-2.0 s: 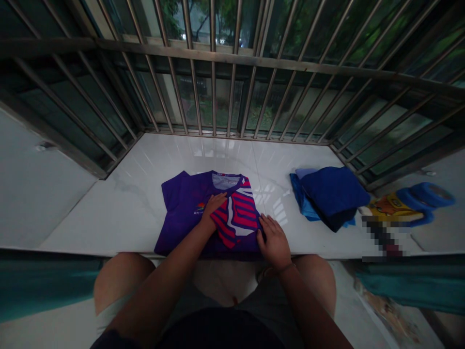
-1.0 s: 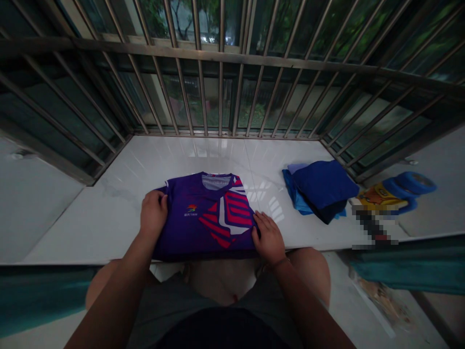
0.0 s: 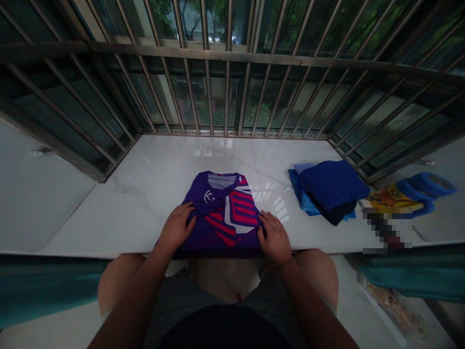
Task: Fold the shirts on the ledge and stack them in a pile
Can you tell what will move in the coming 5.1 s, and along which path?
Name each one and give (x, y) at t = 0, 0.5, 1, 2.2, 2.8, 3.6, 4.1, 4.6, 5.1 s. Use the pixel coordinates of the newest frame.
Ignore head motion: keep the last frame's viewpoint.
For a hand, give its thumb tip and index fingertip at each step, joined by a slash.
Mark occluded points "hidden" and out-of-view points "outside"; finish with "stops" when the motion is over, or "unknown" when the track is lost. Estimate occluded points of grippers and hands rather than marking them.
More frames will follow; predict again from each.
left hand: (194, 216)/(196, 210) (194, 216)/(196, 210) (194, 216)/(196, 210) (194, 216)/(197, 210) (194, 217)/(196, 211) (193, 216)/(196, 213) (181, 225)/(183, 221) (169, 223)/(173, 216) (164, 221)/(169, 220)
right hand: (261, 227)/(256, 215) (260, 227)/(257, 216) (261, 227)/(256, 216) (261, 227)/(256, 216) (261, 227)/(257, 216) (261, 227)/(256, 216) (261, 227)/(256, 216) (228, 235)/(224, 227) (210, 223)/(207, 222)

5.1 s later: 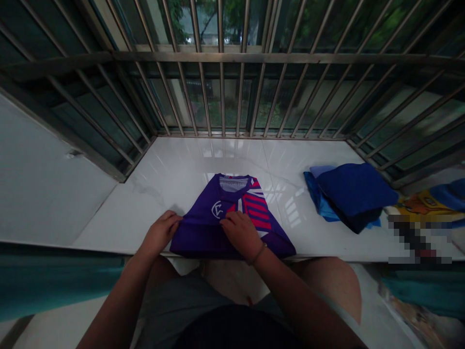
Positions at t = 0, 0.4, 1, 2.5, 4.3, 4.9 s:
left hand: (179, 222)/(184, 221) (175, 226)/(182, 227) (174, 227)/(181, 234) (176, 226)/(183, 227) (177, 263)/(177, 265) (199, 214)/(198, 219)
right hand: (224, 225)/(221, 224) (222, 244)/(218, 235) (208, 235)/(206, 235) (224, 271)/(229, 273) (271, 269)/(272, 275) (256, 215)/(257, 220)

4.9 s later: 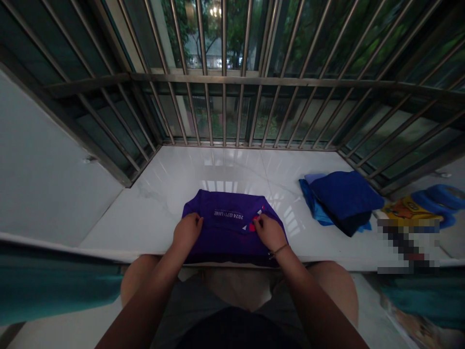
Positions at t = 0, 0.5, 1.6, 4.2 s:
purple jersey with pink and white stripes: (230, 228) (230, 227) (231, 227) (226, 251)
left hand: (201, 218)/(199, 223) (204, 220)/(202, 226) (200, 207)/(203, 206) (179, 287)/(178, 285)
right hand: (255, 219)/(256, 224) (259, 216)/(260, 222) (259, 193)/(259, 192) unknown

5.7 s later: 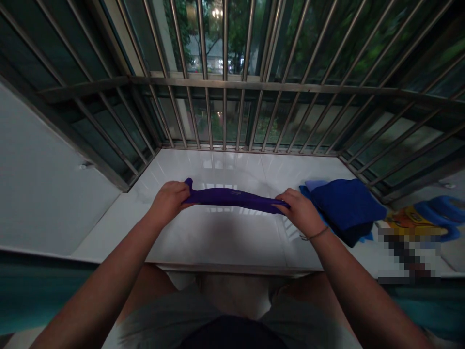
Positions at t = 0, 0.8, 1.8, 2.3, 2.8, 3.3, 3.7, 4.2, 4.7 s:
purple jersey with pink and white stripes: (235, 199) (242, 228) (222, 234) (289, 215) (351, 199) (346, 199) stops
left hand: (196, 202)/(190, 201) (194, 250)/(195, 239) (192, 215)/(183, 206) stops
right hand: (273, 204)/(272, 203) (284, 226)/(281, 218) (216, 234)/(215, 235) unknown

